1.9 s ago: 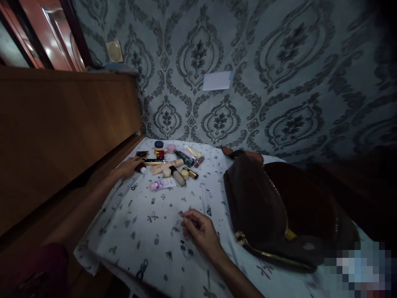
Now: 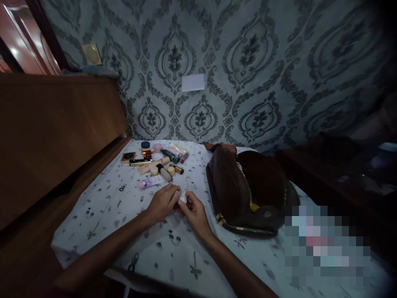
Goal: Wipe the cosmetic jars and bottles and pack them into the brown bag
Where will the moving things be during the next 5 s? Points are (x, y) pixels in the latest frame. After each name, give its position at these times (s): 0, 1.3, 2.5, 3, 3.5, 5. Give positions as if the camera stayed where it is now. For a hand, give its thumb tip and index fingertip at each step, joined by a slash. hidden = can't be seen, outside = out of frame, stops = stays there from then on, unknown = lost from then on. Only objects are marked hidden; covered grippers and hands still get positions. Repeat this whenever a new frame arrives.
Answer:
dark red bottle with white cap: (179, 200) (179, 199) (181, 191) stops
square gold and black perfume bottle: (128, 157) (128, 157) (125, 149) (162, 211) (162, 213) (161, 223)
small white wipe: hidden (173, 194) hidden hidden hidden (150, 213)
left hand: (179, 191)/(181, 196) (173, 191)/(175, 193) (135, 148)/(129, 151) (163, 227)/(166, 197) (151, 213)/(158, 204) (154, 213)/(156, 212)
right hand: (177, 200)/(180, 200) (186, 196)/(185, 192) (191, 196)/(186, 190) (163, 218)/(165, 196) (165, 222)/(166, 197) (167, 223)/(165, 203)

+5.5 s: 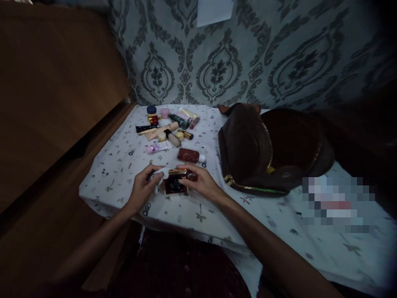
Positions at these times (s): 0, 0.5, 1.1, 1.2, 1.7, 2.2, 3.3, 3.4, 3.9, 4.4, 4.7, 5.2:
square gold and black perfume bottle: (176, 181) (182, 169) (184, 167) (185, 167) (185, 169) (190, 162) (187, 162) (187, 162) (188, 161) (186, 157) (190, 161) (200, 171)
small white wipe: (163, 174) (168, 171) (171, 165) (171, 164) (176, 158) (181, 165) (172, 152) (172, 154) (174, 160) (193, 163) (199, 187) (196, 171)
left hand: (162, 174)/(164, 172) (167, 171)/(170, 169) (170, 164)/(173, 161) (168, 163)/(172, 160) (172, 159)/(176, 151) (177, 170)/(181, 156) (175, 151)/(175, 149) (175, 155)/(177, 152) (176, 157)/(179, 152) (184, 172)/(197, 164) (194, 186)/(209, 178) (192, 164)/(201, 155)
right hand: (178, 180)/(176, 168) (189, 165)/(189, 160) (190, 164)/(191, 161) (192, 163)/(192, 160) (186, 173)/(184, 161) (191, 165)/(189, 155) (189, 168)/(191, 150) (190, 166)/(193, 150) (191, 164)/(195, 161) (192, 166)/(194, 161) (200, 158)/(192, 162) (197, 157)/(191, 159)

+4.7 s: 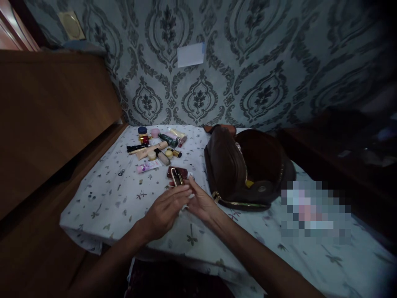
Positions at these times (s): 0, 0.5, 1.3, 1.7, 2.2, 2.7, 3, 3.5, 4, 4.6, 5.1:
square gold and black perfume bottle: (177, 179) (187, 189) (184, 183) (183, 181) (185, 177) (173, 176) (175, 179) (176, 179) (176, 179) (173, 187) (178, 180)
small white wipe: (185, 205) (182, 190) (194, 191) (167, 169) (170, 175) (156, 168) (164, 172) (162, 173) (161, 175) (159, 179) (170, 181)
left hand: (180, 204)/(193, 196) (178, 182)/(186, 173) (191, 187)/(205, 177) (169, 163)/(173, 161) (181, 187)/(172, 162) (162, 166)/(163, 163) (168, 177)/(170, 161) (171, 174)/(170, 165) (178, 190)/(175, 165) (166, 175)/(170, 172) (178, 190)/(174, 167)

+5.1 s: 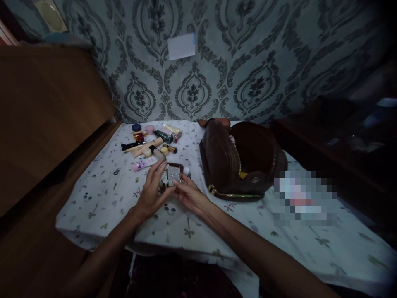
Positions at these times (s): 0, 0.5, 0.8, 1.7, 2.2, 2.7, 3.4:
square gold and black perfume bottle: (173, 176) (168, 174) (169, 175) (168, 179) (170, 173) (180, 185) (183, 174)
small white wipe: (164, 177) hidden hidden hidden (155, 173) (184, 184) (180, 184)
left hand: (173, 186)/(168, 163) (161, 181)/(165, 167) (156, 180)/(159, 165) (172, 184)/(183, 173) (155, 170)/(159, 161) (179, 188)/(190, 171) (176, 191)/(185, 175)
right hand: (173, 180)/(174, 175) (175, 176)/(179, 177) (174, 178)/(178, 178) (166, 189)/(174, 183) (175, 178)/(177, 176) (178, 176)/(168, 177) (188, 167)/(177, 167)

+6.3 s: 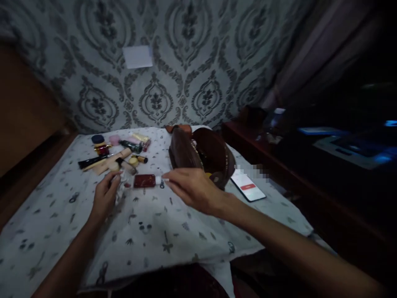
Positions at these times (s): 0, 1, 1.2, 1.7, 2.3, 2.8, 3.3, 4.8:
dark red bottle with white cap: (147, 180) (152, 196) (150, 195) (140, 193) (140, 193) (141, 193) (141, 193) (140, 196)
small white wipe: (120, 184) hidden hidden hidden (130, 192) (132, 191) (128, 192) (136, 194)
left hand: (121, 176)/(123, 175) (146, 181)/(150, 176) (146, 182)/(151, 174) (128, 173)/(133, 171) (135, 191)/(130, 175) (129, 199)/(133, 184) (126, 195)/(129, 184) (130, 196)/(137, 185)

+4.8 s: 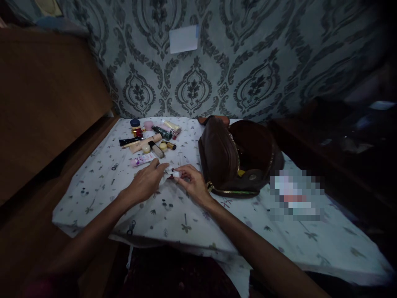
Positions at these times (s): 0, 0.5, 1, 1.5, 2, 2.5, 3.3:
dark red bottle with white cap: (171, 174) (169, 173) (169, 176) (169, 176) (165, 177) (161, 184) (165, 181)
small white wipe: (166, 173) (156, 173) (162, 175) (163, 176) (158, 172) (168, 172) (148, 183)
left hand: (161, 173)/(168, 166) (152, 174)/(158, 168) (157, 181)/(164, 172) (158, 180)/(164, 173) (154, 173)/(159, 171) (165, 176)/(171, 174) (152, 182)/(154, 183)
right hand: (176, 177)/(174, 171) (175, 176)/(176, 171) (173, 180)/(171, 174) (172, 179)/(173, 173) (171, 180)/(171, 175) (172, 186)/(171, 179) (174, 178)/(171, 174)

